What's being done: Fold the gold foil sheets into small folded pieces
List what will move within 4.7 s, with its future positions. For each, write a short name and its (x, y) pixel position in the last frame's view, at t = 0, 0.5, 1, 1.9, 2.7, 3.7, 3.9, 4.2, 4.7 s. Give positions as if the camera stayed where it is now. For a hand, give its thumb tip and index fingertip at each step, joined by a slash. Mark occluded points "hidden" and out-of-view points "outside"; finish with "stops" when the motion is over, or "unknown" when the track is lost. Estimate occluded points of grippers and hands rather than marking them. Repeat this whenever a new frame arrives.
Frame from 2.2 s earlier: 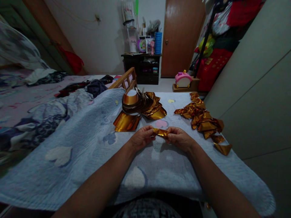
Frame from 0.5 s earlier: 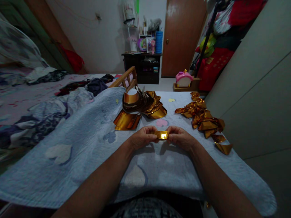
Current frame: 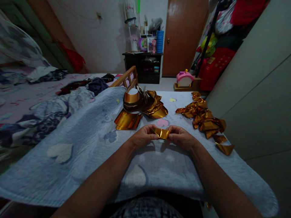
small folded gold foil piece: (162, 133) (162, 133) (163, 135) (165, 138) (165, 138) (164, 137) (164, 137) (165, 137) (163, 130)
left hand: (159, 138)/(158, 132) (159, 137)/(158, 132) (160, 137)/(159, 134) (164, 138)/(162, 136) (163, 138)/(161, 136) (164, 137)/(161, 137) (164, 138)/(161, 137) (162, 135)/(160, 134) (158, 130)/(156, 128)
right hand: (169, 136)/(169, 134) (169, 137)/(169, 135) (170, 132)/(169, 130) (165, 134)/(167, 138) (164, 134)/(166, 137) (163, 136)/(165, 140) (163, 136)/(165, 140) (165, 130)/(166, 134) (169, 132)/(168, 130)

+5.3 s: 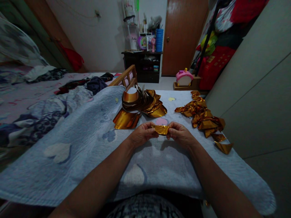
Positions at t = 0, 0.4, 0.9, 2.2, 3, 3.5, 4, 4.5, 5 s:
small folded gold foil piece: (162, 130) (162, 129) (161, 128) (162, 127) (162, 128) (163, 124) (163, 127) (160, 127) (160, 127)
left hand: (156, 130)/(155, 128) (156, 130)/(155, 127) (157, 128)/(155, 126) (157, 126)/(154, 126) (158, 129)/(155, 125) (157, 131)/(159, 132) (160, 132)/(159, 125) (155, 126)/(156, 126) (154, 123)/(155, 126)
right hand: (168, 130)/(169, 130) (168, 130)/(169, 130) (169, 129)/(169, 129) (168, 127)/(169, 128) (169, 128)/(169, 128) (171, 123)/(170, 121) (168, 125)/(169, 127) (166, 128)/(167, 129) (167, 128)/(166, 130)

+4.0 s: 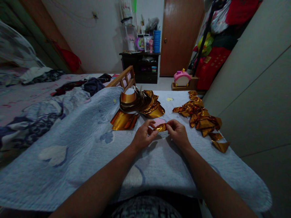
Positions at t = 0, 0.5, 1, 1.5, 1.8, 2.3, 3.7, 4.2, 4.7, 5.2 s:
small folded gold foil piece: (161, 127) (158, 127) (157, 127) (159, 128) (158, 128) (159, 128) (159, 128) (160, 128) (157, 127) (166, 117)
left hand: (158, 133)/(157, 125) (153, 126)/(154, 127) (152, 124)/(153, 127) (154, 125)/(156, 127) (154, 124)/(155, 129) (153, 125)/(156, 126) (153, 127)/(157, 125) (152, 126)/(155, 124) (150, 125)/(152, 125) (149, 121)/(150, 120)
right hand: (166, 125)/(166, 127) (164, 128)/(164, 129) (165, 129)/(164, 130) (164, 128)/(163, 130) (164, 127)/(163, 131) (165, 128)/(164, 129) (166, 128)/(165, 127) (168, 127)/(166, 126) (166, 131)/(162, 129) (172, 122)/(171, 122)

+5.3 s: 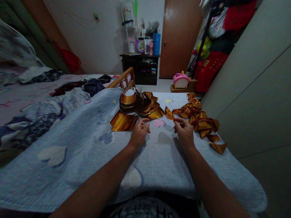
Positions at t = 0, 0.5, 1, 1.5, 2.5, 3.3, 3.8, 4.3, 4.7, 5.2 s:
small folded gold foil piece: (169, 114) (201, 111) hidden hidden hidden hidden hidden hidden hidden hidden
gold foil sheet with white back: (124, 122) (124, 122) (124, 122) (124, 122) (124, 119) (124, 119) (138, 114) (157, 127) (162, 130) (162, 127)
left hand: (149, 123)/(149, 121) (150, 124)/(150, 122) (145, 123)/(146, 122) (131, 115)/(133, 113) (131, 122)/(131, 125) (129, 119)/(129, 120) (138, 121)/(140, 121) (155, 134)/(158, 135) (157, 135)/(160, 137) (162, 143)/(163, 141)
right hand: (175, 121)/(174, 121) (190, 118)/(200, 112) (176, 123)/(177, 119) (171, 126)/(170, 125) (171, 126)/(169, 125) (171, 126)/(169, 125) (170, 127)/(168, 126) (169, 133)/(163, 124) (168, 128)/(171, 119) (171, 123)/(172, 124)

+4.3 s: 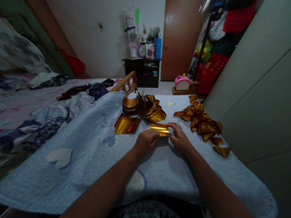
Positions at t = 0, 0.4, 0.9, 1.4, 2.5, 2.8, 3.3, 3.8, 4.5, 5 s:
gold foil sheet with white back: (160, 130) (164, 133) (165, 130) (161, 132) (158, 139) (157, 139) (158, 139) (158, 139) (159, 140) (161, 137)
left hand: (158, 137)/(160, 137) (160, 138)/(163, 140) (165, 146)/(166, 143) (163, 141)/(161, 125) (153, 138)/(156, 135) (153, 128)/(155, 137) (153, 136)/(154, 136) (153, 137)/(154, 134) (156, 135)/(156, 134) (157, 134)/(157, 135)
right hand: (172, 136)/(166, 127) (171, 131)/(174, 122) (174, 126)/(174, 127) (171, 137)/(172, 135) (164, 144)/(162, 146) (163, 137)/(164, 140) (163, 136)/(162, 131) (163, 136)/(162, 131) (164, 131)/(165, 134) (166, 131)/(166, 133)

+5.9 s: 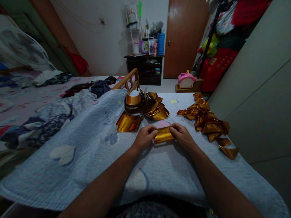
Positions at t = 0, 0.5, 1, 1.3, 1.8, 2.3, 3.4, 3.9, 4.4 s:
gold foil sheet with white back: (164, 136) (164, 136) (164, 139) (163, 140) (164, 140) (164, 140) (160, 141) (160, 140) (164, 140)
left hand: (158, 132)/(158, 133) (158, 133)/(158, 133) (157, 136)/(159, 134) (157, 138)/(160, 133) (159, 138)/(161, 141) (162, 142)/(162, 139) (162, 145)/(159, 135) (162, 149)/(159, 135) (162, 151)/(159, 136)
right hand: (169, 128)/(169, 131) (170, 129)/(169, 132) (171, 133)/(170, 134) (170, 133)/(170, 134) (171, 133)/(171, 131) (169, 136)/(167, 136) (164, 141)/(164, 139) (162, 143)/(164, 139) (167, 144)/(172, 134)

